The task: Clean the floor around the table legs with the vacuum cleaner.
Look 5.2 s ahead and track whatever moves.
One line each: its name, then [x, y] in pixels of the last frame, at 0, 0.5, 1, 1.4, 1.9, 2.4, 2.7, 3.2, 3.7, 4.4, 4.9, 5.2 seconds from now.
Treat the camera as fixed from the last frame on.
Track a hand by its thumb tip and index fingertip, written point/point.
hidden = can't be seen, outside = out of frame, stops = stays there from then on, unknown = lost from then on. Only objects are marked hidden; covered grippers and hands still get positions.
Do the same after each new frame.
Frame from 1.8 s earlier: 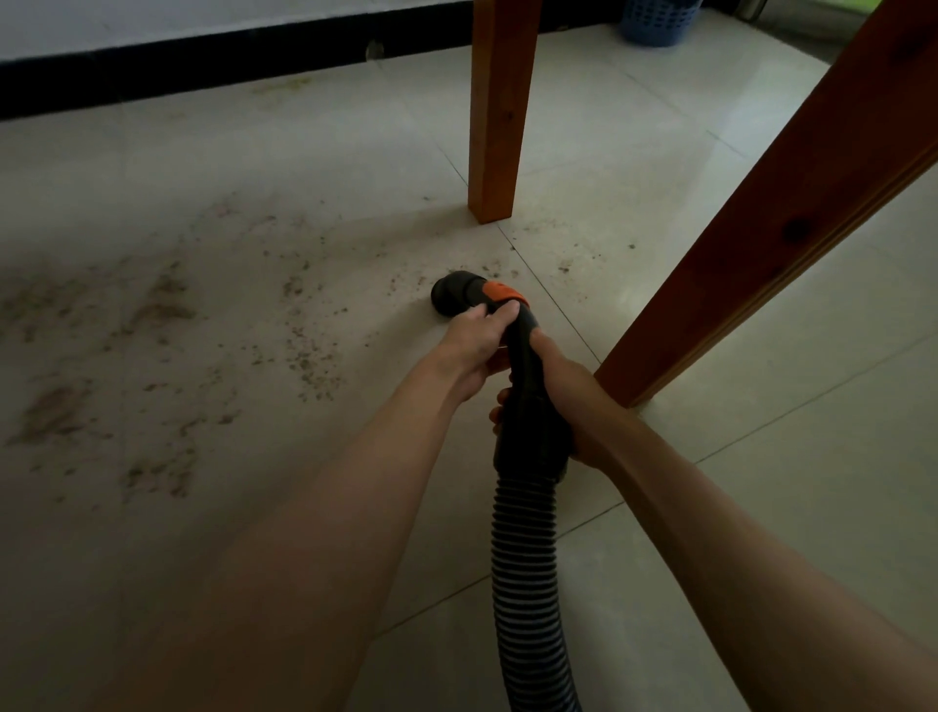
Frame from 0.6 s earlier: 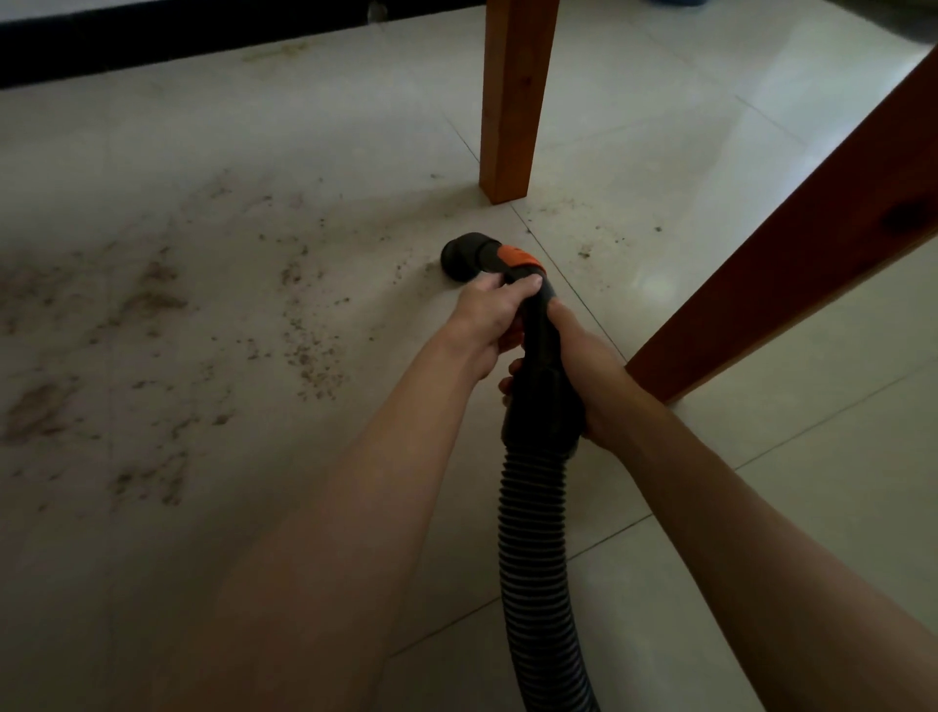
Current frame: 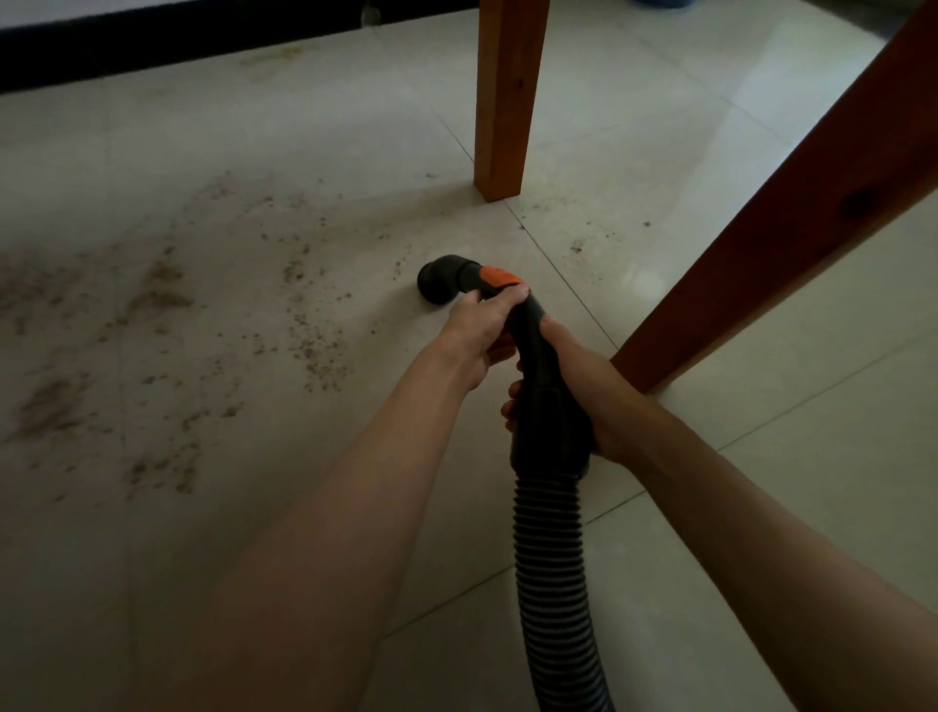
black vacuum hose with handle and brush nozzle: [548, 418] [579, 449] [547, 440] [533, 437] [529, 467] [514, 439] [516, 401] [528, 380] [505, 348] [521, 330] [543, 310] [511, 320]
left hand: [526, 291]/[517, 296] [541, 318]/[516, 332] [526, 316]/[520, 327] [511, 316]/[513, 330] [520, 323]/[527, 349] [561, 242]/[542, 266] [578, 231]/[567, 257] [602, 248]/[572, 275] [599, 233]/[568, 260] [600, 216]/[579, 246] [603, 207]/[605, 227] [572, 203]/[563, 222]
right hand: [532, 323]/[509, 368] [548, 364]/[527, 417] [532, 348]/[501, 394] [516, 338]/[488, 389] [534, 359]/[512, 395] [562, 309]/[531, 349] [561, 285]/[530, 325] [582, 294]/[547, 329] [580, 266]/[540, 304] [581, 240]/[543, 284] [597, 224]/[563, 263] [554, 217]/[520, 268]

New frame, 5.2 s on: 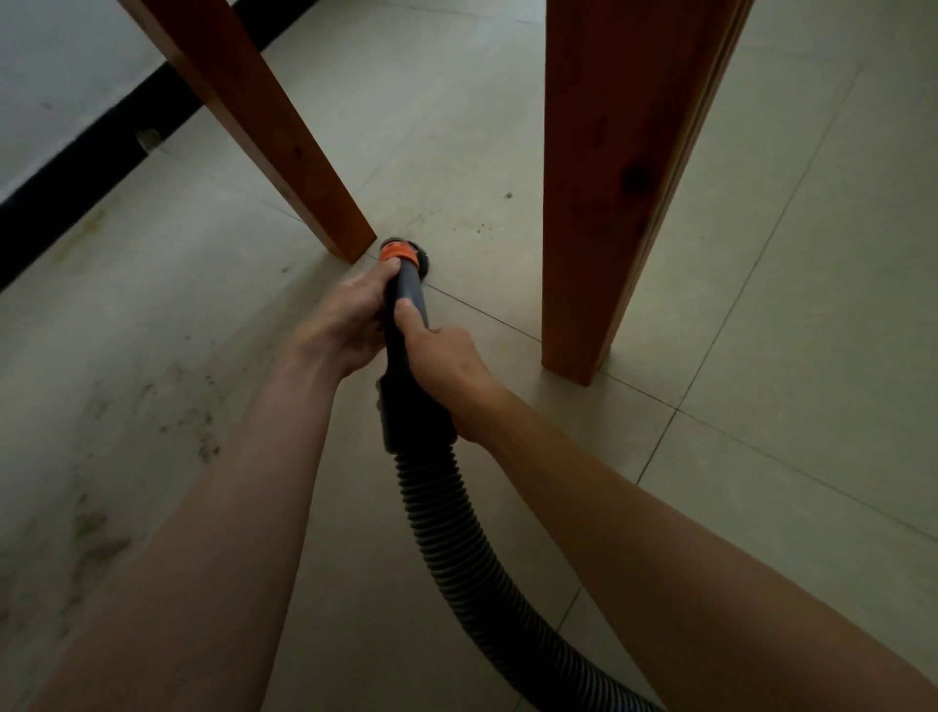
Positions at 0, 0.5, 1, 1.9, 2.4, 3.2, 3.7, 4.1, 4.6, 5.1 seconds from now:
black vacuum hose with handle and brush nozzle: [415, 408] [390, 430] [379, 378] [391, 322] [387, 354] [403, 372] [393, 435] [417, 404] [448, 319] [439, 299]
left hand: [404, 260]/[411, 276] [368, 278]/[374, 292] [368, 237]/[377, 260] [378, 205]/[388, 215] [395, 225]/[405, 245] [440, 235]/[446, 254] [452, 285]/[457, 297] [464, 265]/[472, 285] [480, 196]/[487, 208] [469, 189]/[469, 191]
right hand: [385, 300]/[394, 351] [358, 325]/[367, 373] [349, 277]/[361, 327] [372, 234]/[374, 283] [381, 260]/[382, 304] [421, 274]/[415, 309] [432, 327]/[417, 357] [439, 303]/[424, 338] [459, 228]/[448, 265] [452, 235]/[440, 265]

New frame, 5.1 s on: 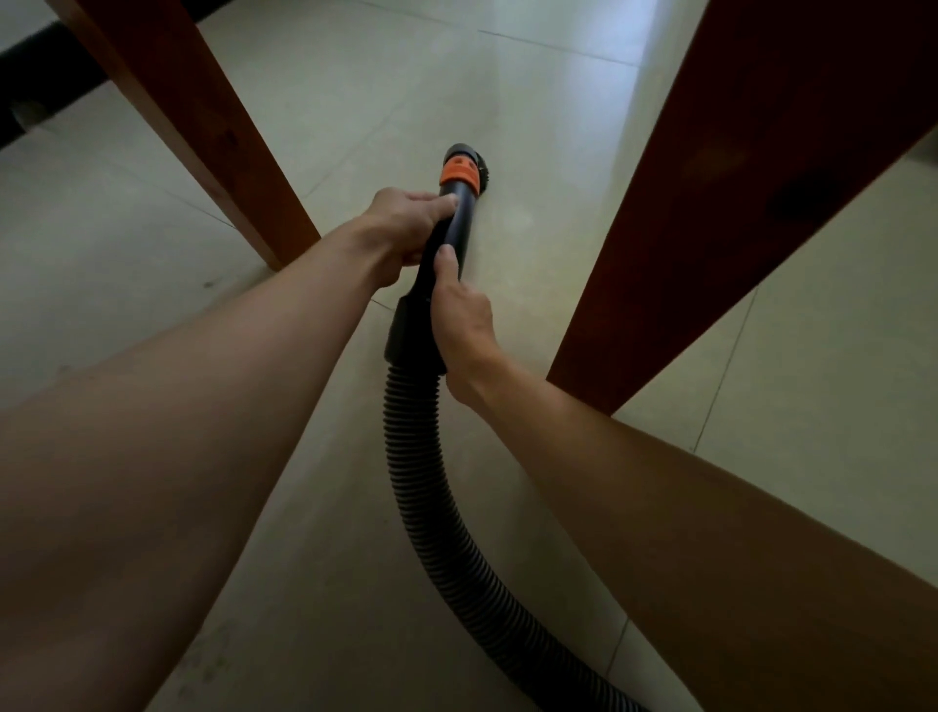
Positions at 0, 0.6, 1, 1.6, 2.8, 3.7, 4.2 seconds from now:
black vacuum hose with handle and brush nozzle: [415, 330] [400, 472] [446, 641] outside outside outside outside
left hand: [457, 199]/[453, 202] [419, 272]/[416, 295] [455, 361]/[441, 391] [599, 697]/outside outside outside outside
right hand: [436, 253]/[417, 289] [400, 381]/[387, 406] [454, 506]/[436, 519] outside outside outside outside

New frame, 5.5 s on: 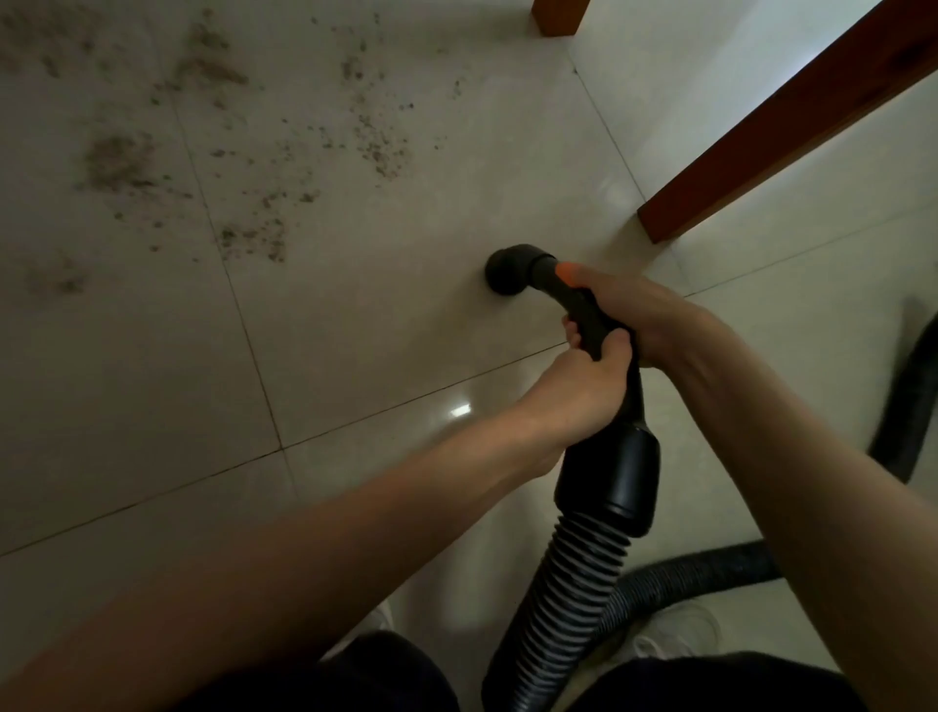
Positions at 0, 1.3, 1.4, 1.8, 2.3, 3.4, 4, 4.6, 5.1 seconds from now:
black vacuum hose with handle and brush nozzle: [613, 458] [544, 266] [541, 275] [543, 283] [551, 291] [538, 274] [509, 269] [555, 260] [526, 264]
left hand: [620, 328]/[619, 364] [551, 181]/[542, 231] [548, 187]/[543, 240] [548, 188]/[548, 246] [536, 199]/[537, 253] [510, 179]/[518, 226] [491, 167]/[496, 219] [555, 159]/[553, 216] [521, 164]/[520, 222]
right hand: [557, 272]/[559, 298] [494, 113]/[495, 161] [494, 120]/[494, 167] [495, 130]/[487, 174] [465, 145]/[469, 192] [431, 143]/[439, 185] [421, 120]/[426, 164] [496, 106]/[488, 150] [462, 112]/[458, 156]

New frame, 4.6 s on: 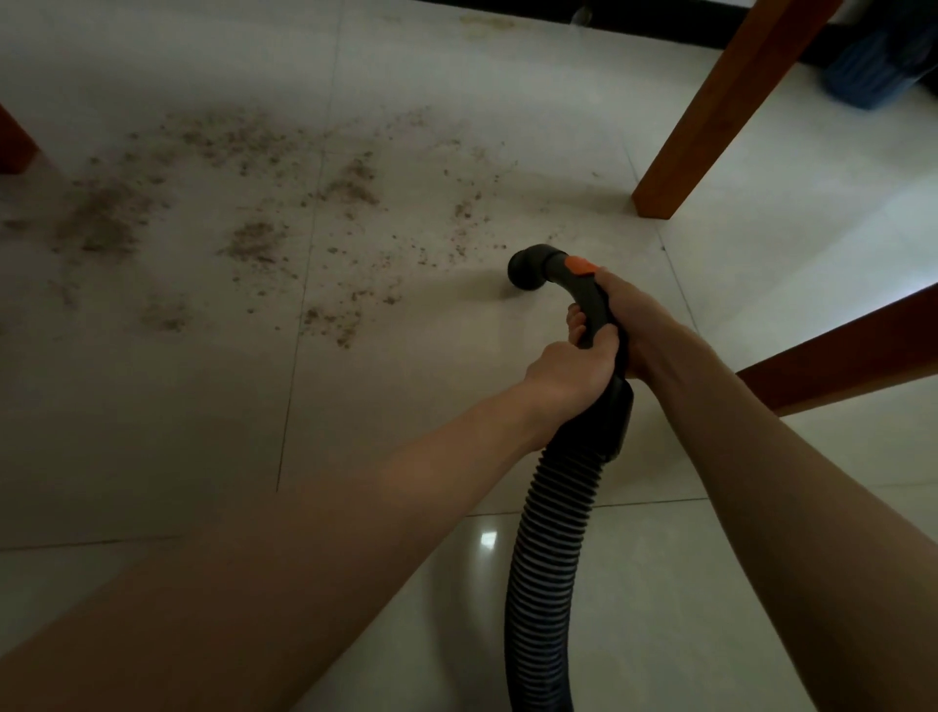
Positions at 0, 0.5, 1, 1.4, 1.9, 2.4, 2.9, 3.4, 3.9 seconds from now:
black vacuum hose with handle and brush nozzle: [598, 418] [567, 413] [521, 407] [539, 411] [494, 393] [513, 442] [504, 459] [489, 457] [516, 466]
left hand: [614, 325]/[603, 376] [580, 321]/[570, 372] [524, 311]/[520, 361] [541, 318]/[538, 365] [498, 302]/[494, 349] [513, 346]/[517, 400] [514, 374]/[520, 423] [480, 381]/[478, 398] [513, 322]/[517, 358]
right hand: [569, 266]/[556, 299] [538, 264]/[527, 298] [482, 257]/[475, 293] [502, 266]/[490, 299] [456, 246]/[451, 280] [470, 278]/[467, 322] [497, 330]/[483, 358] [501, 387]/[466, 406] [517, 381]/[490, 417]

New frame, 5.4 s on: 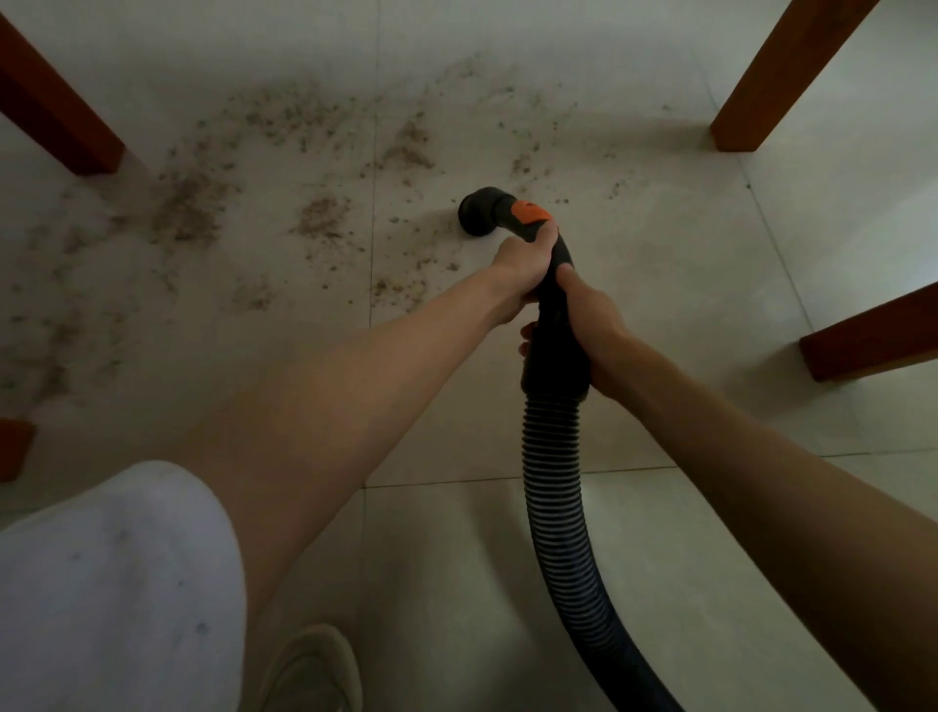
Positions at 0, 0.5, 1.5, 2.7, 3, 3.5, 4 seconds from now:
black vacuum hose with handle and brush nozzle: [557, 352] [581, 421] [565, 423] [566, 375] [586, 377] [589, 411] [599, 446]
left hand: [551, 220]/[540, 254] [582, 278]/[570, 308] [541, 280]/[534, 305] [545, 247]/[538, 274] [554, 257]/[554, 285] [547, 278]/[552, 303] [538, 311]/[541, 334]
right hand: [553, 270]/[528, 305] [578, 332]/[550, 361] [547, 329]/[522, 367] [551, 291]/[517, 330] [566, 299]/[532, 339] [559, 331]/[538, 376] [556, 371]/[545, 416]

